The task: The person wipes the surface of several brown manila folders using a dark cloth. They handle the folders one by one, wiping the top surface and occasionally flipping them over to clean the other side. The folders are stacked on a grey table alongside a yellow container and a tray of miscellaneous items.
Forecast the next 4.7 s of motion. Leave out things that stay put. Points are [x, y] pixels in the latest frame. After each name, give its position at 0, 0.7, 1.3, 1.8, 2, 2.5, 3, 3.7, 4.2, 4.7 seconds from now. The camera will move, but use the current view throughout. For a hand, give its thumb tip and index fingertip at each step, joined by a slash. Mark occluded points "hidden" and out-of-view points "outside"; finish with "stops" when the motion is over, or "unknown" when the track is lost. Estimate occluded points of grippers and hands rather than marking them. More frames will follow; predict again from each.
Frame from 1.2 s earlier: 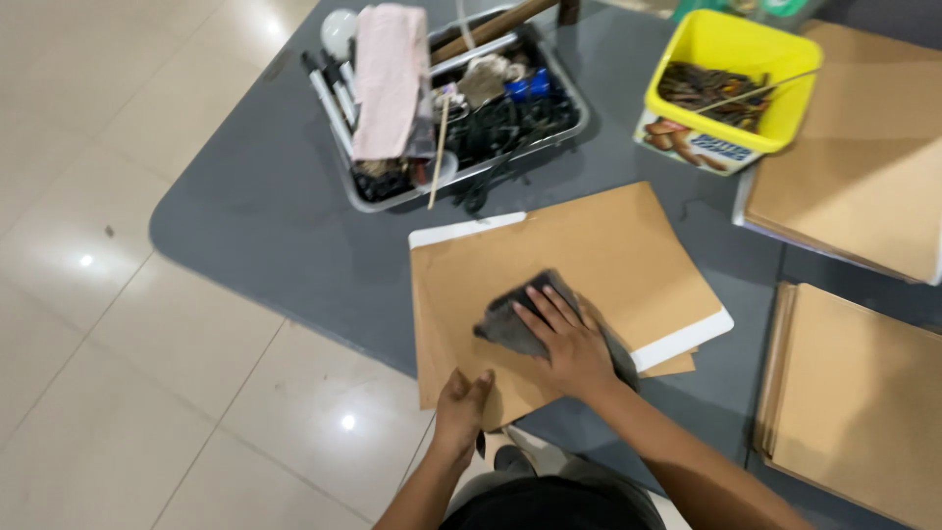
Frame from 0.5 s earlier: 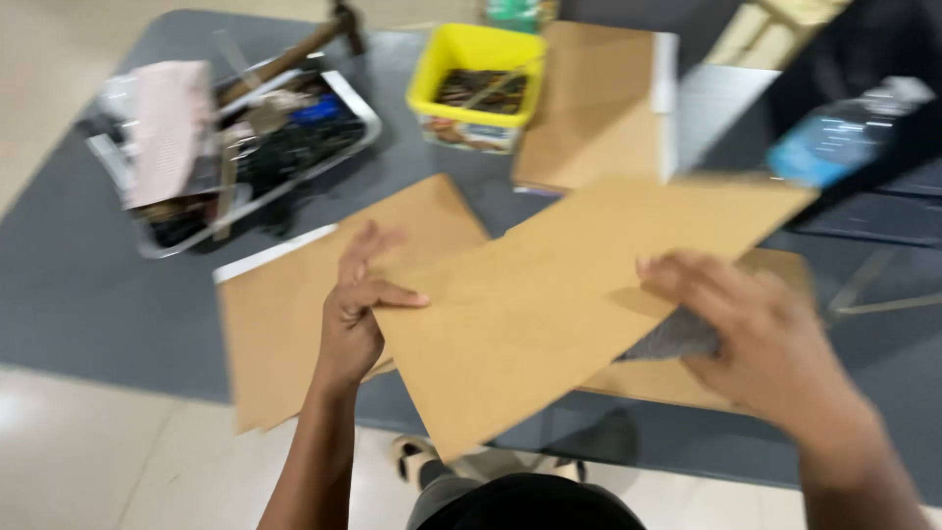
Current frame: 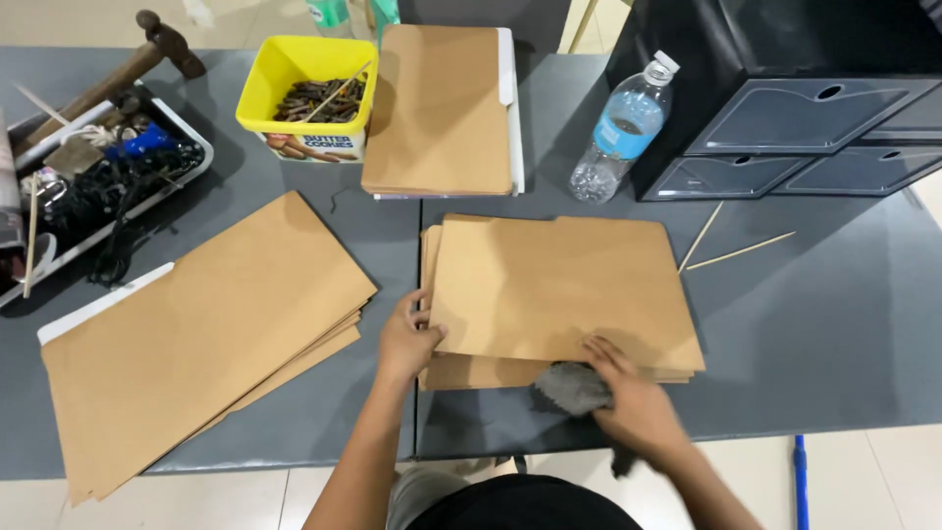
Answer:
dark grey cloth: [577, 390] [680, 362] [470, 339] [258, 335] [243, 315] [255, 336] [316, 220] [320, 225] [302, 351] [279, 274]
brown manila folder: [564, 291] [545, 302] [567, 273] stops
brown manila folder: [206, 339] [206, 339] [206, 339] [206, 339] [206, 339] [305, 286] [312, 299] [315, 301] [298, 296] [255, 296]
left hand: [443, 325]/[425, 291] [444, 348]/[417, 307] [441, 342]/[445, 327] [183, 334]/[180, 320] [178, 330]/[168, 303] [179, 401]/[134, 374] [175, 392]/[160, 363] [178, 384]/[158, 357] [231, 405]/[194, 344] [201, 401]/[206, 366]
right hand: [605, 407]/[586, 340] [666, 343]/[676, 306] [496, 295]/[465, 299] [266, 269]/[253, 250] [267, 269]/[255, 245] [251, 391]/[210, 350] [281, 249]/[281, 206] [291, 246]/[289, 200] [328, 374]/[273, 348] [285, 303]/[258, 237]

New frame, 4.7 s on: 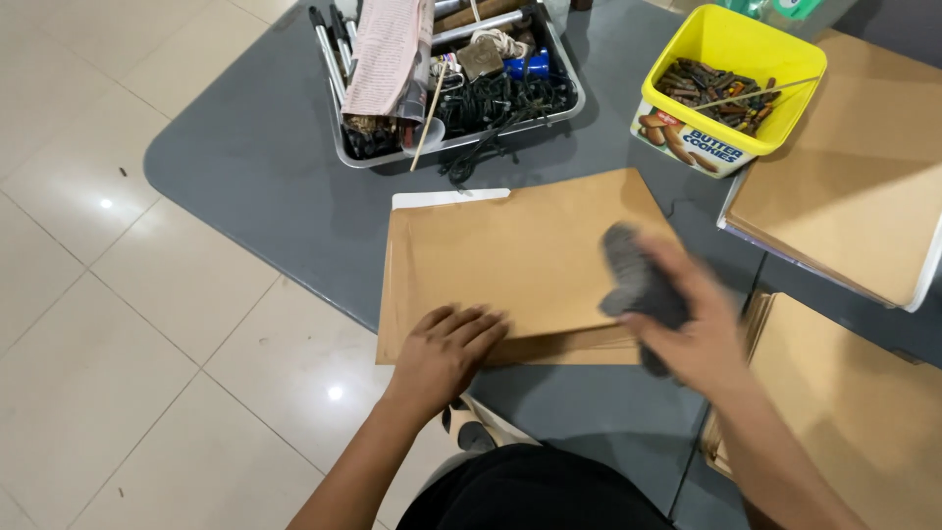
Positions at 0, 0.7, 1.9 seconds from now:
dark grey cloth: [642, 291] [563, 293] [672, 304]
brown manila folder: [530, 262] [607, 311] [593, 301]
left hand: [483, 349]/[502, 321] [460, 290]/[473, 284] [484, 330]/[487, 287]
right hand: [624, 319]/[649, 248] [541, 323]/[542, 271] [657, 316]/[681, 257]

